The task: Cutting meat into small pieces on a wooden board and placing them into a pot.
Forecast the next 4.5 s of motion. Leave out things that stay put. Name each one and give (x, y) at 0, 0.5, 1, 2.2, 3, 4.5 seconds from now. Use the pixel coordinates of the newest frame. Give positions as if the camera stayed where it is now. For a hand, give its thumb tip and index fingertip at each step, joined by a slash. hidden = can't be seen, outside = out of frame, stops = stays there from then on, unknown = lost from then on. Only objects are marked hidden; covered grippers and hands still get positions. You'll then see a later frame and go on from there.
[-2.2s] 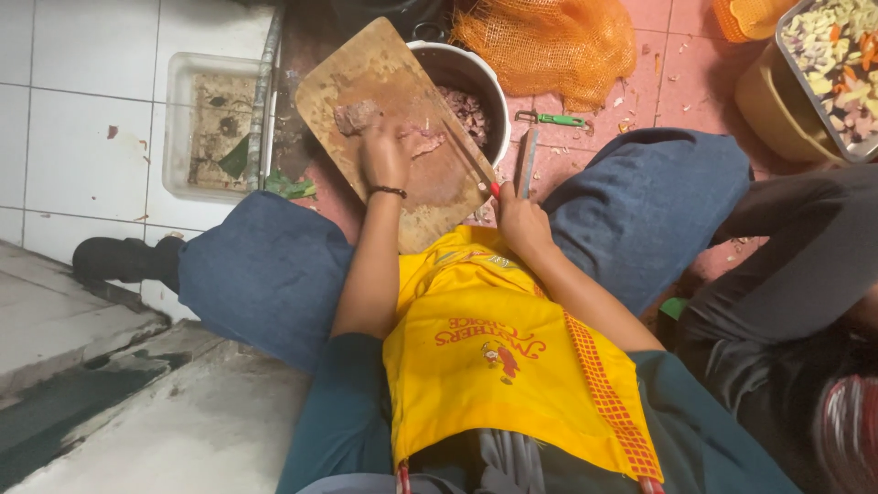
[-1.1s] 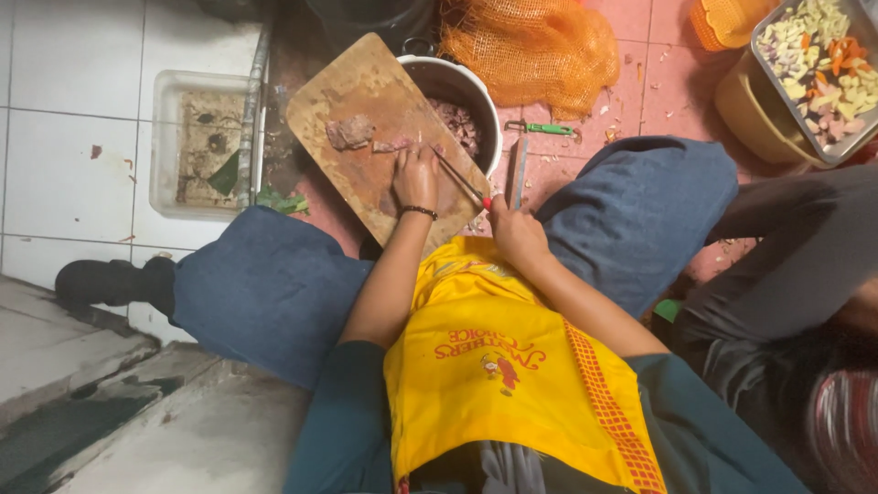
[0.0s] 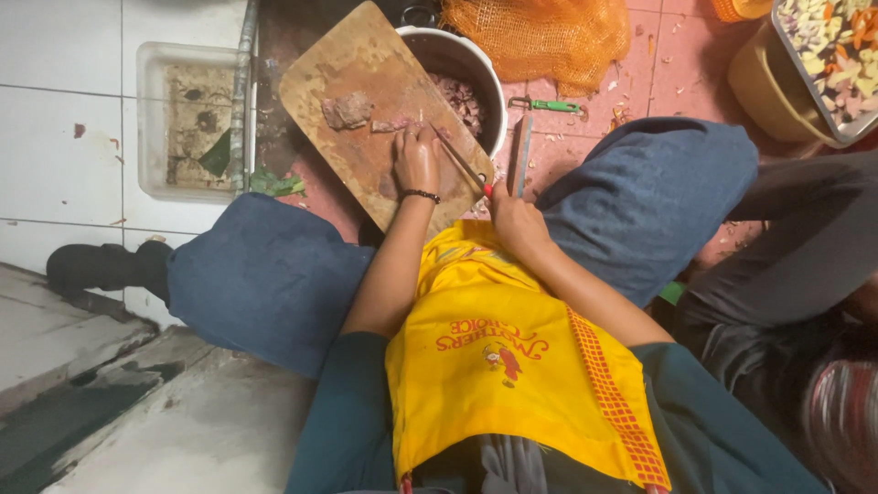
red-handled knife: (472, 172) (464, 166) (475, 147) (479, 177) (469, 158) (481, 175)
right hand: (495, 200)/(502, 196) (484, 199)/(492, 178) (492, 178)/(497, 174) (497, 217)/(486, 168) (490, 201)/(470, 156) (504, 203)/(485, 166)

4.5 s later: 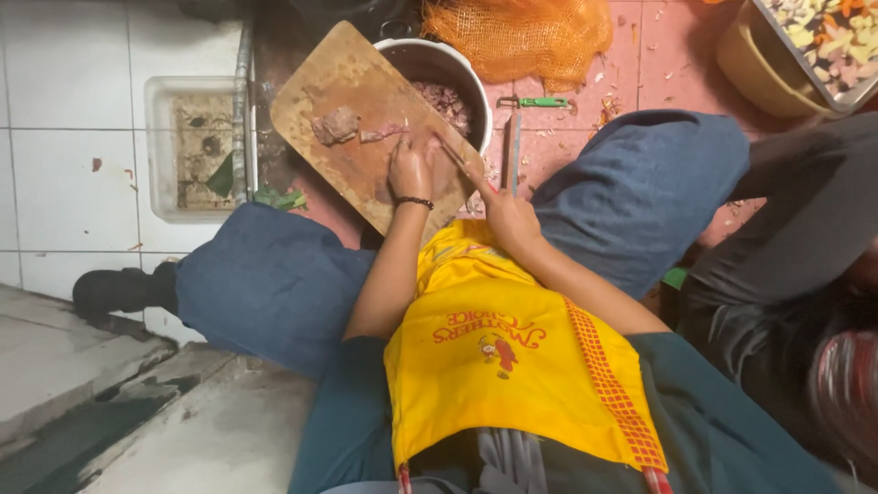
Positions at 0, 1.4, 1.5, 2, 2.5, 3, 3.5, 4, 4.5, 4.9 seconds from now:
red-handled knife: (469, 173) (465, 172) (479, 161) (466, 178) (462, 180) (464, 176) (462, 182) (459, 186) (465, 178) (473, 154)
thin strip of meat: (383, 133) (383, 133) (383, 133) (383, 133) (383, 133) (383, 133) (383, 133) (383, 133) (394, 130) (427, 146)
left hand: (433, 144)/(422, 135) (429, 150)/(423, 139) (433, 153)/(423, 140) (425, 149)/(421, 136) (416, 152)/(416, 141) (425, 153)/(424, 148) (419, 152)/(421, 150) (417, 152)/(412, 147) (379, 135)/(381, 127) (427, 148)/(424, 136)
right hand: (494, 199)/(472, 164) (489, 204)/(471, 168) (504, 191)/(479, 150) (484, 215)/(473, 168) (484, 218)/(471, 176) (487, 208)/(472, 170) (466, 222)/(465, 172) (484, 219)/(465, 177) (477, 219)/(457, 172) (492, 187)/(475, 148)

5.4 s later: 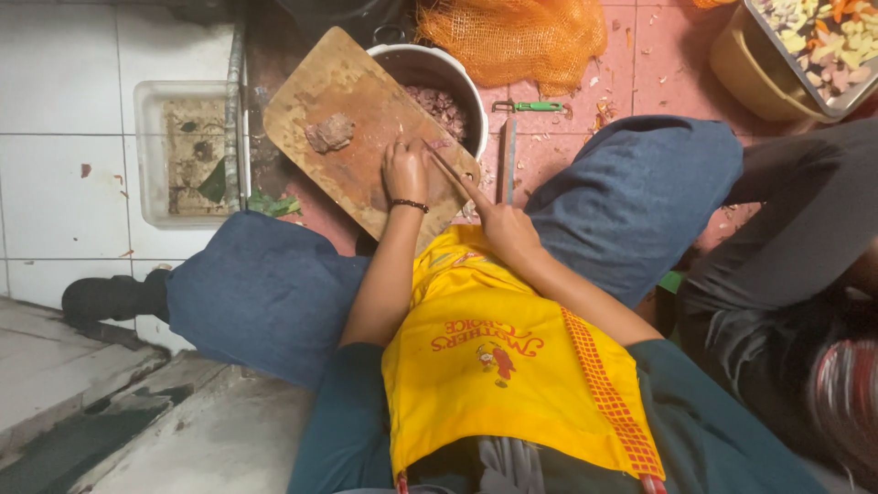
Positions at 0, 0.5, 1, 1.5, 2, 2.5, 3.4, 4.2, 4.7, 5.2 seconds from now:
red-handled knife: (464, 182) (446, 160) (480, 163) (463, 176) (455, 167) (461, 167) (441, 165) (433, 169) (449, 174) (467, 143)
large chunk of meat: (329, 133) (329, 133) (329, 133) (329, 133) (329, 133) (329, 133) (329, 133) (329, 133) (333, 131) (350, 136)
thin strip of meat: (428, 148) (430, 143) (425, 158) (425, 150) hidden hidden hidden hidden (404, 146) hidden
left hand: (427, 154)/(419, 143) (425, 147)/(421, 140) (423, 158)/(425, 151) (427, 149)/(421, 145) (426, 144)/(425, 137) (420, 148)/(418, 136) (414, 148)/(408, 136) (412, 149)/(408, 148) (371, 139)/(368, 124) (354, 141)/(336, 119)
right hand: (473, 224)/(468, 175) (471, 194)/(450, 154) (498, 188)/(484, 151) (494, 210)/(470, 168) (483, 198)/(455, 161) (492, 194)/(466, 165) (474, 200)/(444, 162) (461, 195)/(435, 161) (477, 201)/(452, 164) (479, 176)/(470, 136)

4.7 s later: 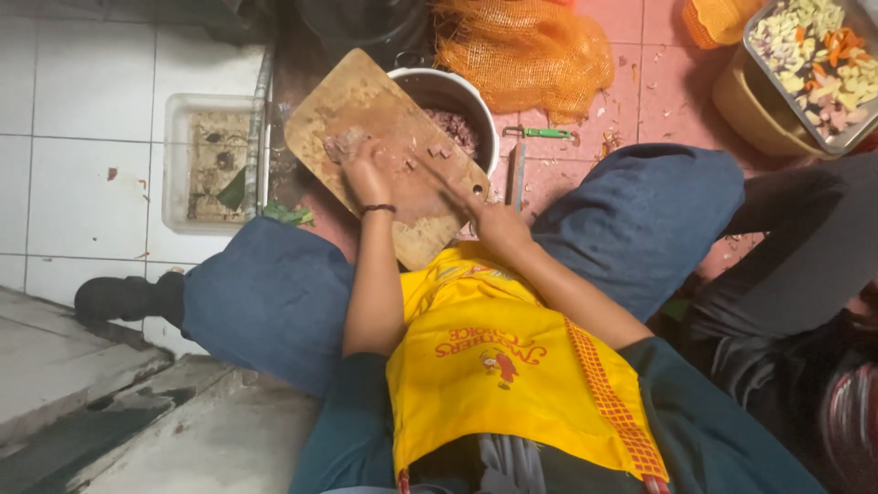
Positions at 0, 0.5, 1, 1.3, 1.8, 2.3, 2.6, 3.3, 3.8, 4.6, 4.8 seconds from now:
red-handled knife: (453, 191) (470, 163) (452, 166) (443, 165) (446, 162) (449, 178) (446, 176) (438, 174) (420, 157) (452, 182) (457, 184)
large chunk of meat: (346, 144) (361, 151) (401, 161) (408, 165) (414, 169) (420, 171) (419, 168) (413, 169) (408, 163) (410, 154) (416, 147)
left hand: (379, 157)/(377, 143) (363, 158)/(347, 138) (395, 162)/(387, 149) (399, 167)/(405, 147) (415, 167)/(407, 157) (418, 166)/(407, 154) (428, 169)/(412, 158) (423, 171)/(412, 162) (421, 165)/(411, 163) (409, 159)/(397, 157) (385, 150)/(374, 151)
right hand: (479, 218)/(456, 182) (482, 194)/(474, 157) (471, 191)/(475, 178) (464, 194)/(465, 179) (468, 194)/(470, 167) (481, 202)/(485, 200) (475, 199)/(480, 197) (460, 194)/(466, 187) (449, 177)/(452, 176) (468, 217)/(479, 204) (477, 211)/(486, 204)

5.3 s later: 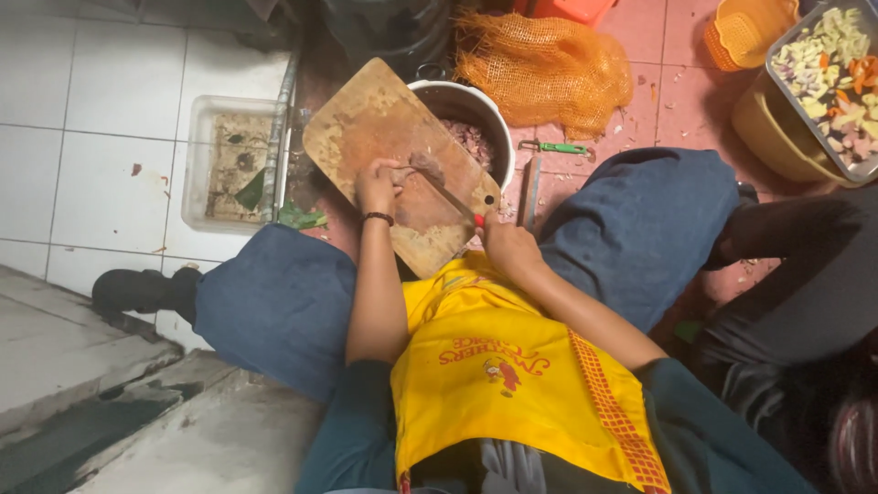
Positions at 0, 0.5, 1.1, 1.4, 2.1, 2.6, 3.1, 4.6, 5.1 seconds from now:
red-handled knife: (458, 202) (440, 188) (477, 183) (473, 187) (477, 185) (473, 174) (456, 192) (438, 163) (447, 175)
large chunk of meat: (424, 166) (424, 166) (431, 169) (436, 180) stops
small cut slab of meat: (397, 174) (377, 157) stops
left hand: (386, 168)/(396, 165) (398, 161)/(384, 159) (426, 166)/(417, 142) (430, 177)/(423, 151) (426, 184)/(424, 176) (432, 180)/(417, 160) (434, 180)/(423, 164) (432, 175)/(432, 163) (434, 180)/(431, 162)
right hand: (478, 228)/(491, 223) (455, 210)/(465, 206) (489, 211)/(502, 205) (486, 214)/(500, 211) (489, 214)/(502, 210) (487, 210)/(497, 200) (479, 223)/(489, 201) (464, 190)/(465, 188) (473, 203)/(475, 199)

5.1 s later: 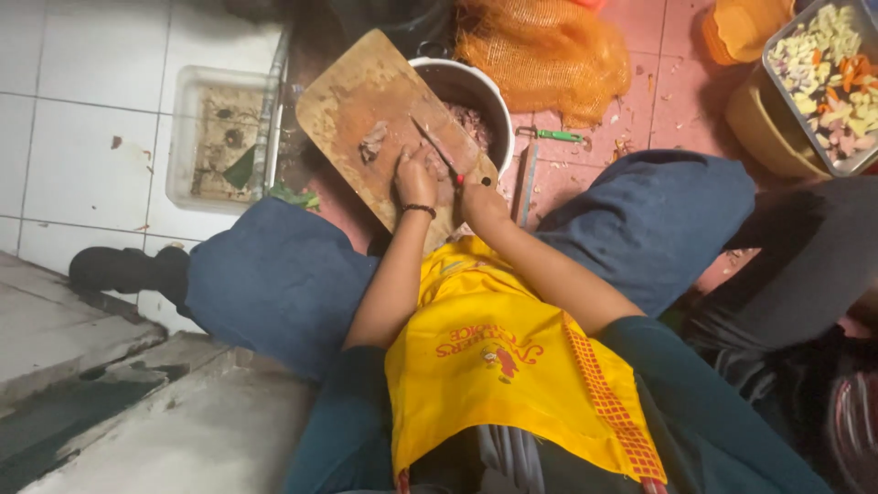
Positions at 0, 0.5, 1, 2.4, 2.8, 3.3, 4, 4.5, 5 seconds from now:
red-handled knife: (444, 161) (454, 182) (439, 162) (453, 185) (436, 170) (434, 164) (479, 181) stops
large chunk of meat: (431, 163) (431, 164) (429, 161) (429, 163) (428, 164) (427, 161) (439, 170) (441, 177) (451, 172)
left hand: (432, 166)/(429, 146) (430, 166)/(422, 154) (428, 160)/(422, 153) (428, 169)/(417, 156) (425, 167)/(414, 157) (420, 167)/(416, 156) (421, 177)/(439, 147) (445, 192)/(434, 154) (452, 187)/(448, 165)
right hand: (470, 190)/(473, 186) (476, 209)/(484, 208) (469, 194)/(470, 188) (477, 211)/(484, 206) (461, 194)/(462, 191) (458, 190)/(462, 181) (494, 214)/(506, 208) (498, 213)/(503, 210) (493, 207)/(504, 205)

